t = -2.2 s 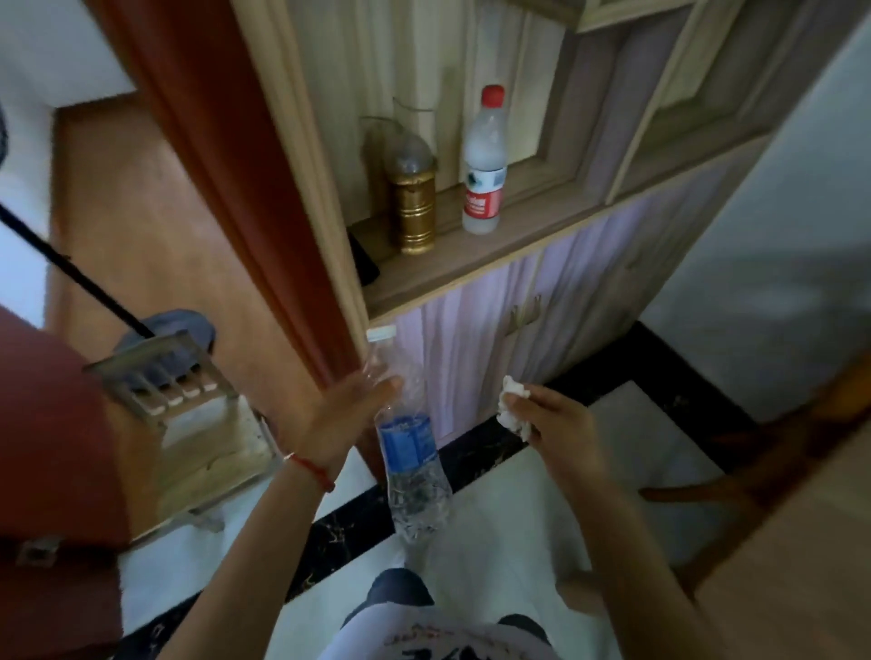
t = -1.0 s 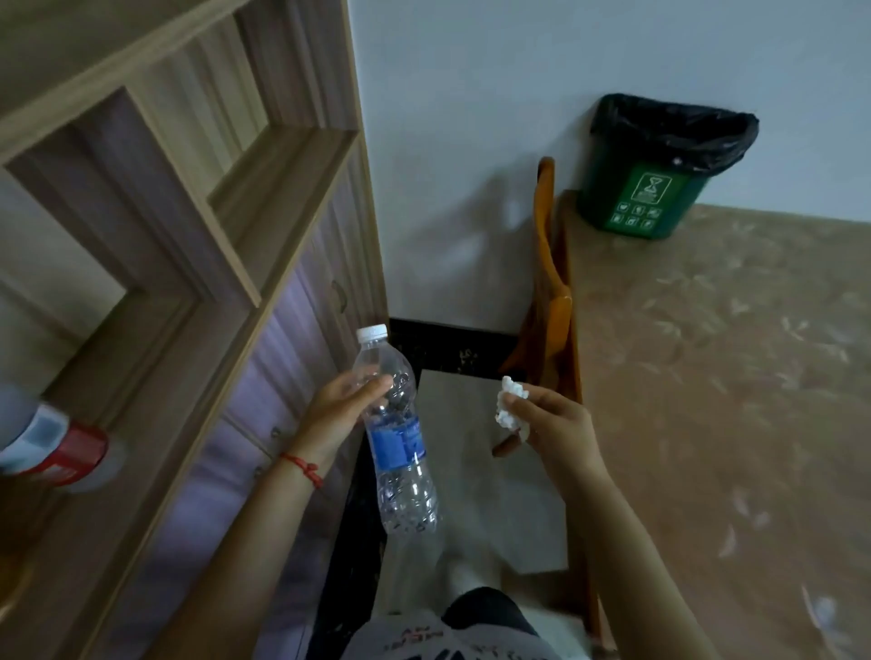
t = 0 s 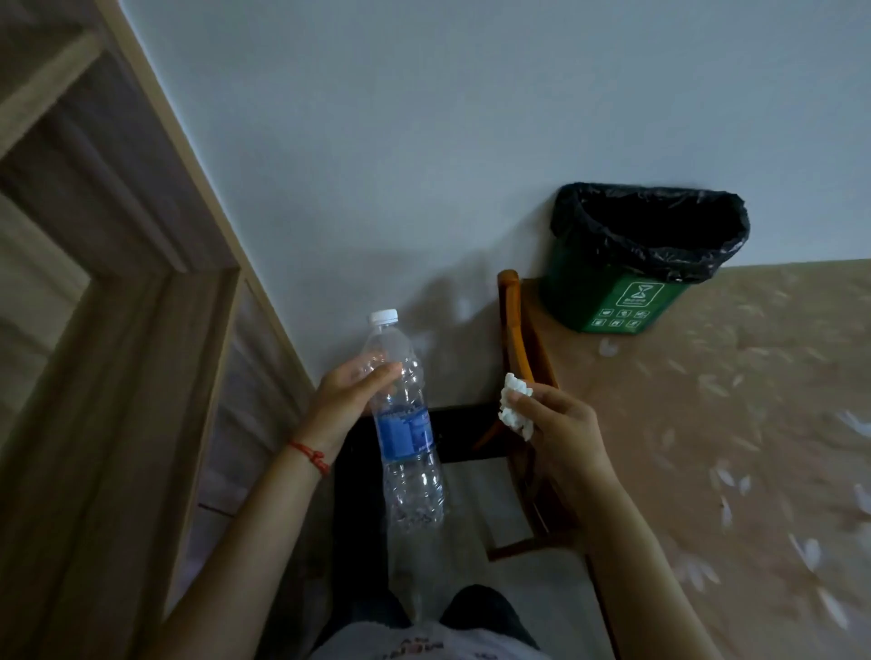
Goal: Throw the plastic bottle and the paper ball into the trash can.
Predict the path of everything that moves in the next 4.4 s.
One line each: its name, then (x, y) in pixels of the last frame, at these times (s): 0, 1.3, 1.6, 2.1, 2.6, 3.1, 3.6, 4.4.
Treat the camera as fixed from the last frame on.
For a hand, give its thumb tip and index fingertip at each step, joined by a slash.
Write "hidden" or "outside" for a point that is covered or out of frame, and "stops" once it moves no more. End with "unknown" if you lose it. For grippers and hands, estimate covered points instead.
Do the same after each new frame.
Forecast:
clear plastic bottle with blue label: (404, 425) (535, 293) (548, 279) (559, 270) (576, 249) (661, 180) (667, 189) (654, 236)
crumpled white paper ball: (516, 406) (620, 276) (646, 245) (680, 209) hidden hidden hidden hidden
left hand: (406, 368)/(399, 358) (570, 207)/(576, 217) (589, 192)/(590, 201) (591, 180)/(595, 192) (617, 144)/(614, 179) (707, 75)/(696, 103) (722, 84)/(680, 119) (680, 163)/(674, 157)
right hand: (505, 393)/(501, 393) (617, 265)/(619, 265) (644, 235)/(644, 232) (679, 193)/(685, 196) (665, 235)/(692, 242) (649, 284)/(674, 290) (638, 291)/(663, 297) (629, 292)/(654, 299)

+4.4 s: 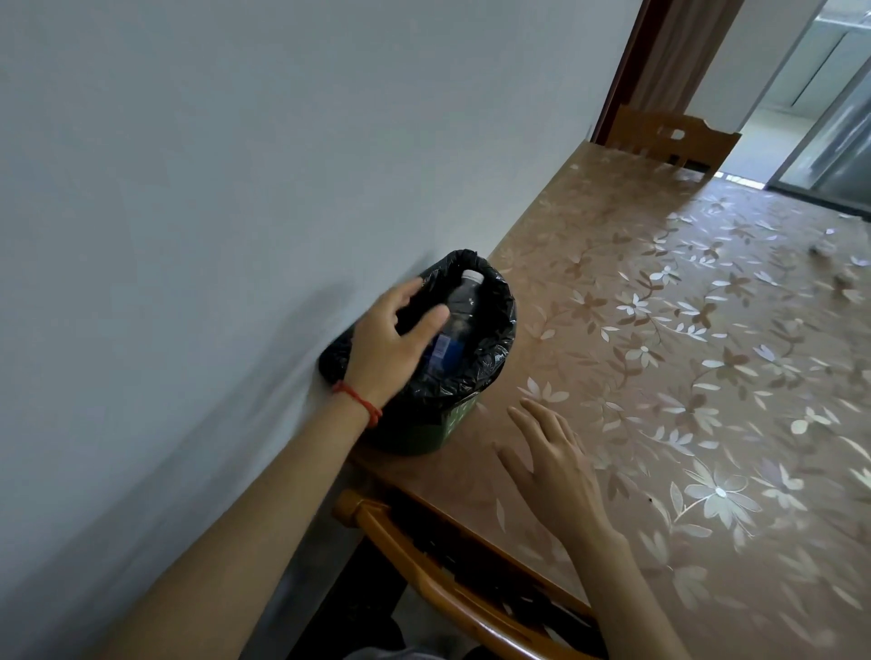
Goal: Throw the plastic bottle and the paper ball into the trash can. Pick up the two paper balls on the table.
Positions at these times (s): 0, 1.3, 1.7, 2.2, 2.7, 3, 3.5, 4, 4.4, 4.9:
left hand: (453, 302)/(423, 277) (699, 596)/(664, 545) outside outside outside outside outside outside outside outside
right hand: (496, 441)/(508, 414) outside outside outside outside unknown

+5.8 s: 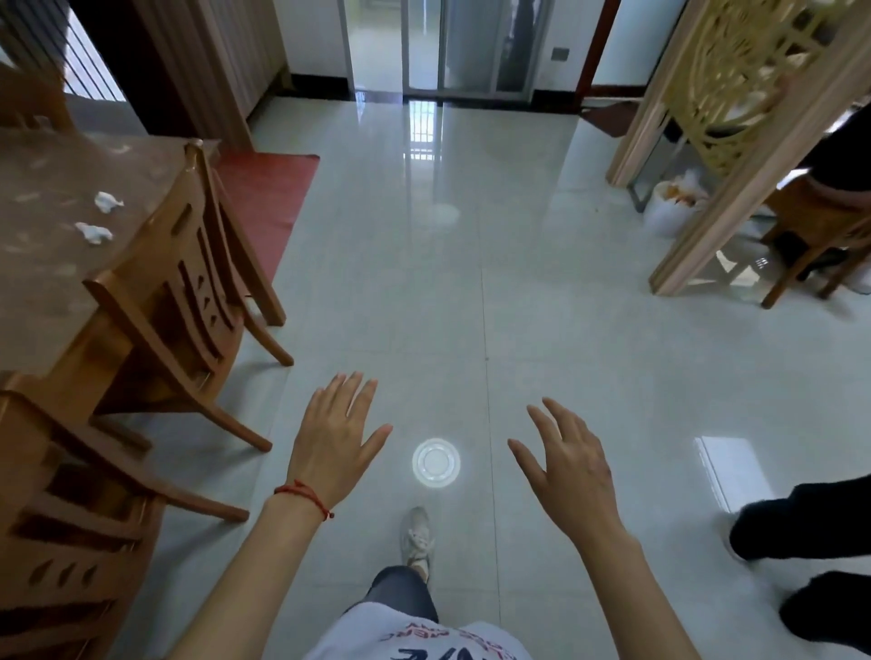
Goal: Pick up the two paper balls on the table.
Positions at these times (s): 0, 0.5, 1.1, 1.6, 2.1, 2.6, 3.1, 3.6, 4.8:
left hand: (389, 409)/(363, 403) (385, 252)/(364, 264) (351, 174)/(331, 191) (243, 174)/(222, 201) (140, 171)/(118, 202) (79, 158)/(70, 199) (78, 204)/(67, 231) (102, 228)/(96, 236) (83, 231)/(78, 225)
right hand: (513, 435)/(531, 419) (477, 264)/(490, 260) (414, 153)/(421, 157) (294, 140)/(300, 155) (194, 141)/(194, 145) (121, 132)/(122, 139) (97, 149)/(89, 149) (110, 156)/(112, 163) (97, 200)/(93, 204)

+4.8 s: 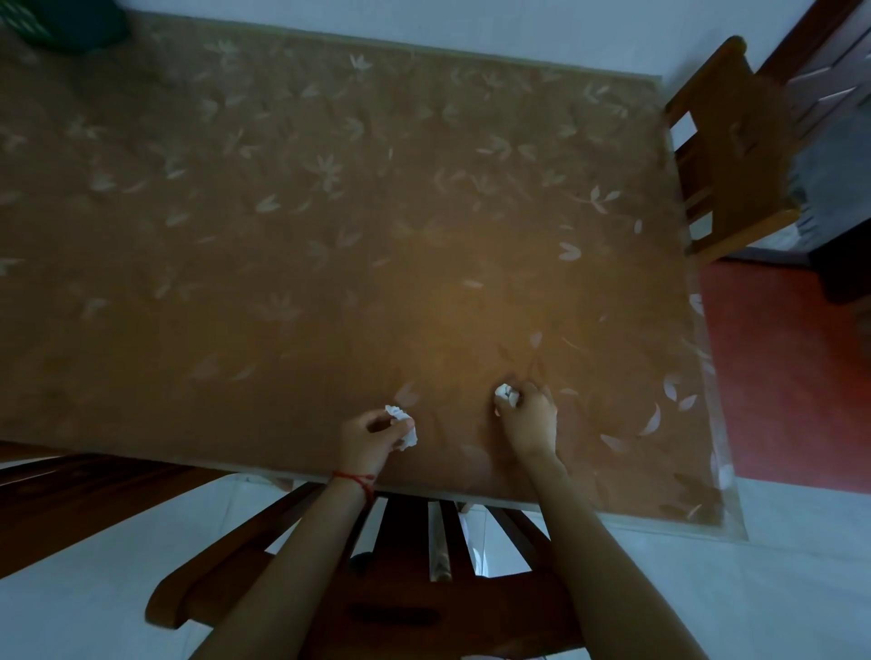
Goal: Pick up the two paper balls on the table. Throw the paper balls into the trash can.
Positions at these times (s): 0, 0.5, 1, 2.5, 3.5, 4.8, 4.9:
crumpled white paper ball: (401, 426) (361, 422) (251, 479) outside outside outside outside
crumpled white paper ball: (506, 397) (470, 398) (389, 417) outside outside outside outside
left hand: (411, 421)/(410, 422) (370, 415)/(368, 435) (254, 467)/(252, 472) outside outside outside outside
right hand: (501, 397)/(503, 384) (463, 389)/(460, 385) (373, 409)/(370, 397) outside outside outside outside

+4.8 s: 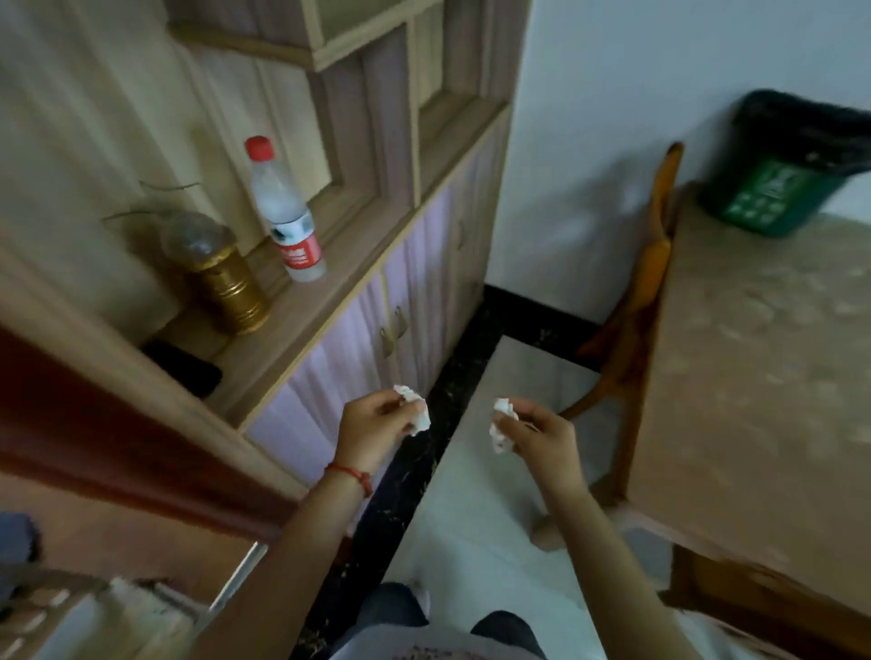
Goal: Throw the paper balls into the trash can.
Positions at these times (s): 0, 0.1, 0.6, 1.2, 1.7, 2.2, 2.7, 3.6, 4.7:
crumpled white paper ball: (414, 410) (432, 394) (484, 340) (549, 211) (566, 152) (594, 110) (651, 103) (737, 102) (747, 100)
crumpled white paper ball: (502, 425) (523, 422) (570, 381) (621, 228) (617, 162) (633, 129) (687, 129) (784, 118) hidden
left hand: (420, 404)/(425, 410) (440, 387)/(443, 391) (492, 337)/(493, 347) (555, 211)/(551, 214) (570, 152)/(569, 151) (600, 114)/(596, 111) (656, 108)/(650, 103) (745, 105)/(749, 98) (754, 101)/(756, 97)
right hand: (494, 413)/(494, 406) (515, 410)/(514, 402) (568, 368)/(568, 363) (618, 218)/(616, 217) (617, 153)/(617, 152) (633, 120)/(635, 121) (688, 121)/(691, 121) (791, 109)/(795, 114) (757, 130)/(776, 143)

